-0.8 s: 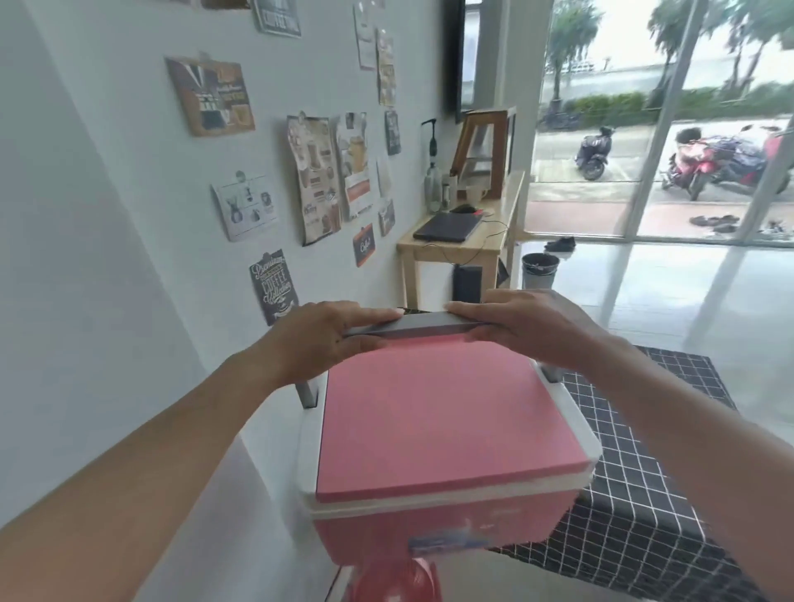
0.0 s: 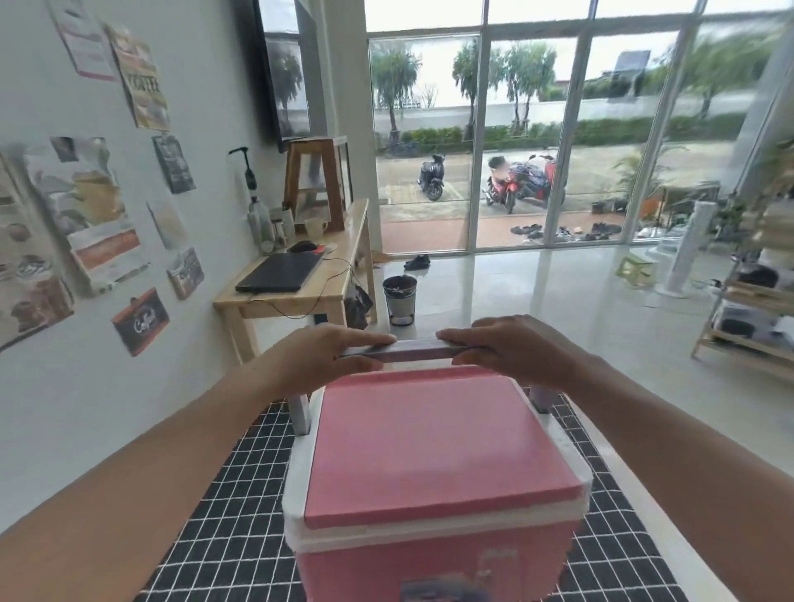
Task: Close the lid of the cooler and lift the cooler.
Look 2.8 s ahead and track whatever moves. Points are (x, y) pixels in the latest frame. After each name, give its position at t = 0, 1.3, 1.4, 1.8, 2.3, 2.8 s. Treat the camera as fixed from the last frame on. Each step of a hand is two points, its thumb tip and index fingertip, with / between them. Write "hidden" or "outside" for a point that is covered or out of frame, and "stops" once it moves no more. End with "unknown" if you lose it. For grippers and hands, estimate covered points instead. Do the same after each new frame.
pink cooler with gray handle: (432, 465) (487, 401) (486, 402) (483, 414) (480, 428) (482, 427)
left hand: (385, 361)/(398, 332) (452, 341)/(456, 325) (451, 339)/(454, 324) (441, 334)/(436, 331) (445, 350)/(434, 350) (426, 353)/(401, 349)
right hand: (454, 355)/(436, 330) (498, 335)/(485, 320) (496, 332)/(484, 322) (482, 329)/(479, 328) (480, 345)/(478, 350) (506, 348)/(517, 342)

